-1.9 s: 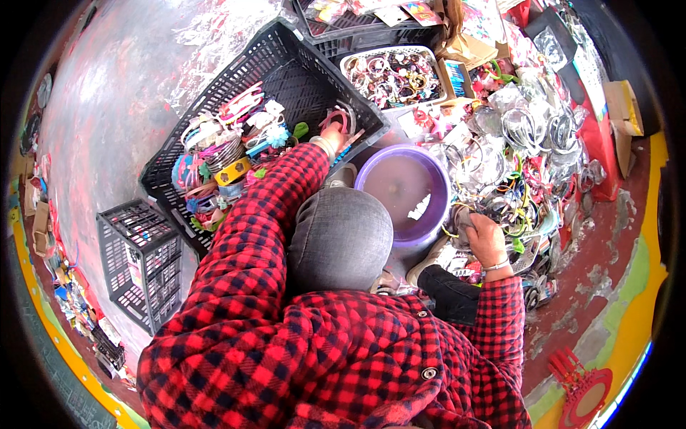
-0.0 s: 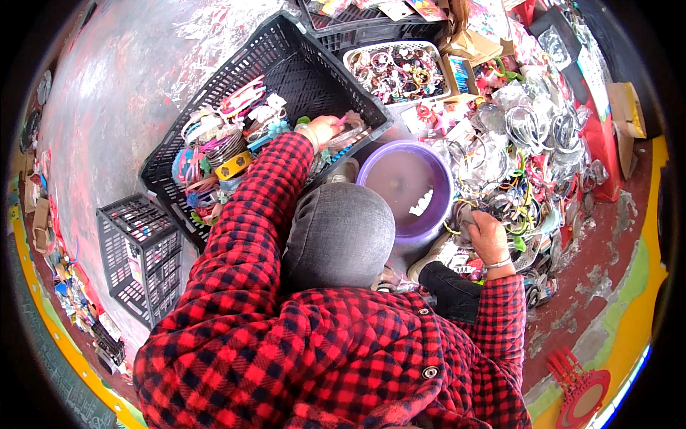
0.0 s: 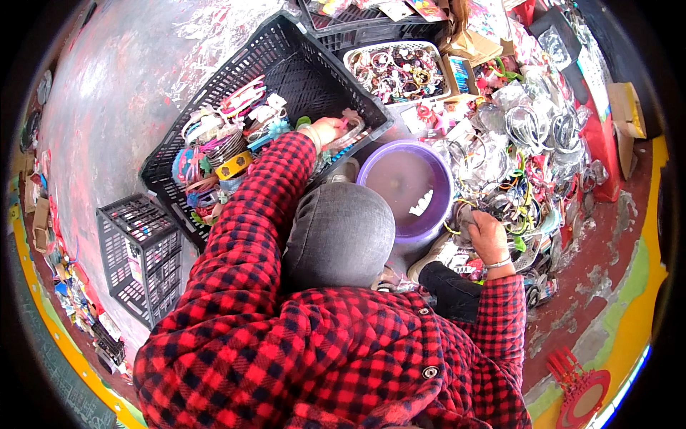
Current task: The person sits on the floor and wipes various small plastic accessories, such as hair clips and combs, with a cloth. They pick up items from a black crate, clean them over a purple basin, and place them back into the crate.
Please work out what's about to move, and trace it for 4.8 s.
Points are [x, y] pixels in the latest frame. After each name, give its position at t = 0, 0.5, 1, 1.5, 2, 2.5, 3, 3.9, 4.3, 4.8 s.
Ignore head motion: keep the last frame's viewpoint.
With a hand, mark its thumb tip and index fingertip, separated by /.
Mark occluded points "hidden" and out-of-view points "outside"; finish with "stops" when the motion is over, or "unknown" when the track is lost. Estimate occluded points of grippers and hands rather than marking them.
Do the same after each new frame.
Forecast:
grey wiping cloth: [465, 219] [465, 219] [465, 218] [464, 219] [464, 218] [464, 218] [465, 222] [474, 263] [468, 260] [462, 256]
bunch of pink flower headbands: [349, 121] [350, 120] [349, 124] [347, 124] [346, 123] [334, 116] [329, 96] [497, 198] stops
left hand: [342, 131]/[345, 131] [346, 126]/[345, 126] [347, 132]/[341, 132] [344, 130]/[344, 128] [342, 127]/[338, 125] [333, 124]/[330, 123] [315, 96]/[319, 94] [516, 175]/[526, 184] [496, 145]/[515, 164] [505, 165]/[513, 179]
right hand: [472, 224]/[474, 220] [472, 225]/[474, 220] [472, 224]/[472, 219] [471, 225]/[472, 220] [471, 225]/[472, 220] [469, 226]/[471, 218] [472, 223]/[472, 216] [478, 238]/[478, 229] [490, 232]/[491, 227] [471, 226]/[472, 225]

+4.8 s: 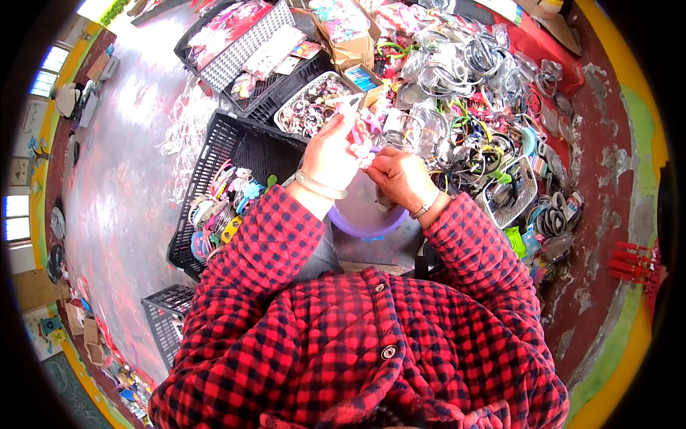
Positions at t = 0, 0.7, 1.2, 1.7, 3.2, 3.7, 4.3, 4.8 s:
grey wiping cloth: [384, 198] [396, 198] [397, 202] [399, 202] [399, 204] stops
bunch of pink flower headbands: [363, 134] [258, 141] [296, 161] [303, 168] [298, 163] [293, 162] [291, 162] [294, 170]
left hand: [342, 112]/[357, 116] [257, 161]/[260, 161] [291, 171]/[294, 170] [303, 167]/[308, 165] [307, 172]/[305, 171] [294, 174]/[295, 172] [289, 179]/[287, 177] [293, 194]/[294, 189]
right hand: [370, 171]/[375, 170] [384, 172]/[380, 162] [385, 179]/[383, 171] [386, 181]/[384, 174] [387, 183]/[385, 177] stops

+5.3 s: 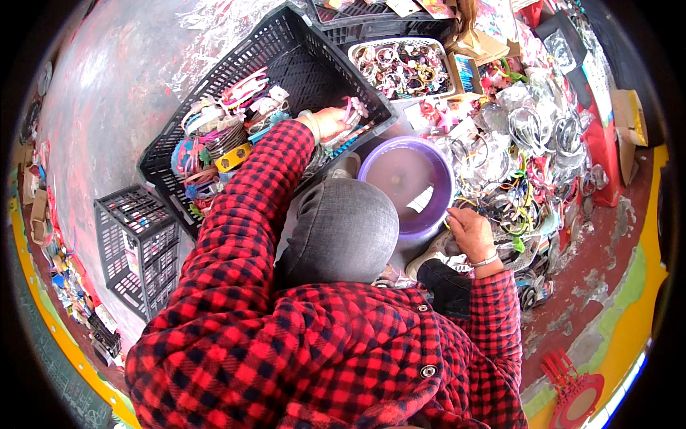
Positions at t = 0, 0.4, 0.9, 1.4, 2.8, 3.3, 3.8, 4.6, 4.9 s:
left hand: [350, 126]/[349, 126] [349, 128]/[351, 125] [353, 128]/[351, 124] [356, 131]/[358, 121] [337, 101]/[342, 111] [349, 140]/[348, 140] [339, 136]/[338, 140] [341, 132]/[346, 132] [349, 131]/[354, 130]

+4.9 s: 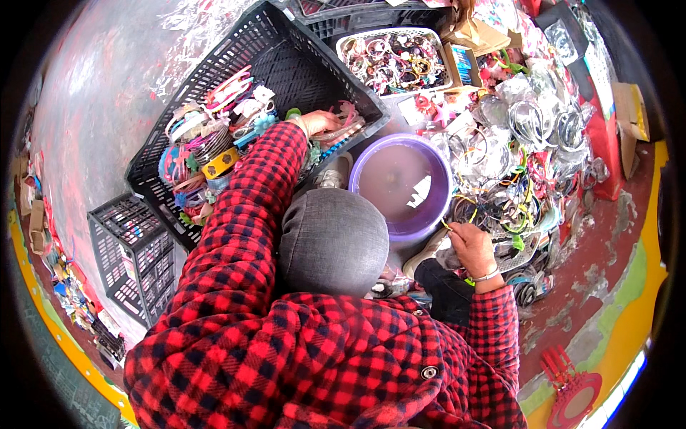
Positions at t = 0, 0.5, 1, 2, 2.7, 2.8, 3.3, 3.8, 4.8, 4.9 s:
grey wiping cloth: [451, 258] [452, 258] [451, 258] [449, 256] [467, 266] [473, 272] [497, 308] [475, 289] [481, 262] [477, 260]
bunch of pink flower headbands: [343, 116] [342, 111] [340, 110] [294, 93] [504, 185] [517, 203] [516, 225] [488, 216] [521, 208] [517, 203]
left hand: [339, 129]/[344, 128] [338, 124]/[340, 120] [334, 114]/[338, 109] [299, 120]/[301, 113] [443, 212]/[453, 209] [463, 228]/[477, 220] [477, 148]/[473, 160] [490, 177]/[498, 190] [500, 230]/[508, 209] [493, 224]/[502, 206]
right hand: [453, 234]/[452, 226] [452, 234]/[452, 226] [452, 234]/[452, 226] [452, 231]/[449, 223] [510, 220]/[502, 203] [517, 227]/[510, 216] [512, 274]/[504, 267] [479, 254]/[479, 249] [513, 224]/[504, 228] [507, 219]/[494, 224]

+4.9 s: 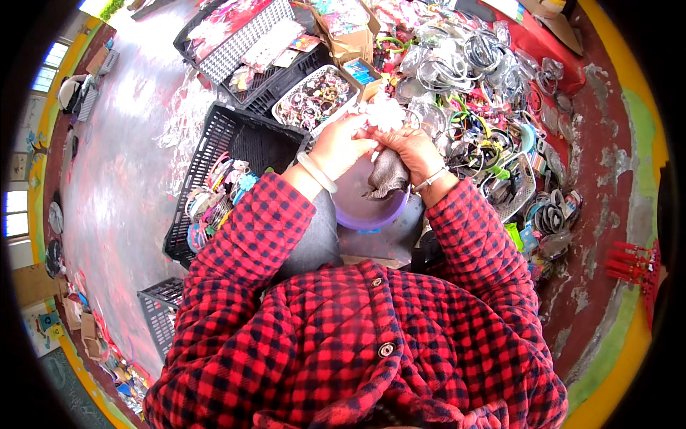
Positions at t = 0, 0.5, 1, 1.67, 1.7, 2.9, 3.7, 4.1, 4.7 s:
grey wiping cloth: [387, 174] [396, 179] [392, 184] [396, 189] [396, 189] [402, 193] [409, 196] stops
bunch of pink flower headbands: [381, 116] [337, 99] [257, 131] [272, 151] [274, 152] [301, 159] stops
left hand: [374, 141]/[378, 127] [315, 108]/[321, 102] [253, 141]/[254, 133] [268, 166]/[269, 158] [270, 166]/[271, 158] [299, 167]/[300, 161] [305, 158]/[315, 163] [308, 163]/[313, 167] [301, 154]/[304, 161]
right hand: [381, 130]/[376, 141] [382, 133]/[379, 147] [382, 143]/[374, 146] [388, 154]/[381, 158] [390, 155]/[383, 159] [393, 162]/[389, 169] [400, 169]/[396, 174] stops

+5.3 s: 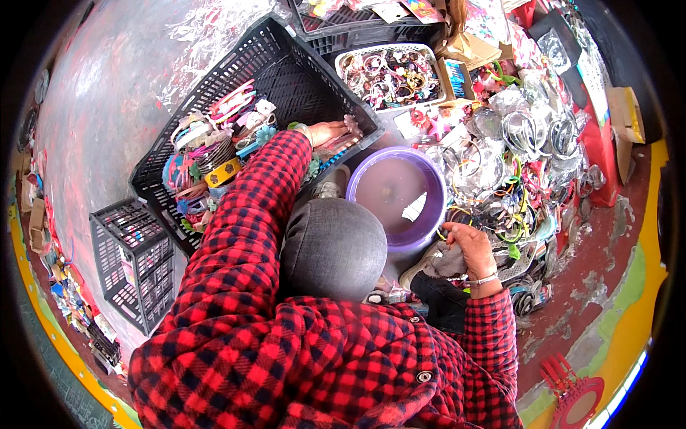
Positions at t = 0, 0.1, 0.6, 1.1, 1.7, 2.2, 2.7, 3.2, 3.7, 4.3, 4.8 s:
grey wiping cloth: [450, 261] [450, 261] [449, 260] [448, 260] [449, 263] [449, 265] [449, 262] [449, 263] [449, 263] [459, 269] [535, 330]
thin plain pink headband: hidden hidden hidden hidden [324, 118] [321, 113] [309, 108] [330, 130] [330, 137] [329, 140] hidden
left hand: [342, 136]/[351, 131] [343, 136]/[352, 132] [345, 136]/[353, 135] [348, 139]/[351, 136] [317, 108]/[315, 113] [341, 132]/[340, 131] [332, 120]/[327, 116] [317, 145]/[323, 138] [312, 153]/[321, 144] [300, 125]/[296, 131] [401, 116]/[417, 124]
right hand: [455, 229]/[446, 228] [455, 229]/[446, 228] [455, 228]/[445, 227] [454, 229]/[445, 227] [456, 231]/[446, 229] [455, 234]/[446, 233] [452, 231]/[443, 230] [454, 232]/[445, 230] [453, 231]/[445, 229] [475, 237]/[465, 238] [558, 318]/[555, 311]

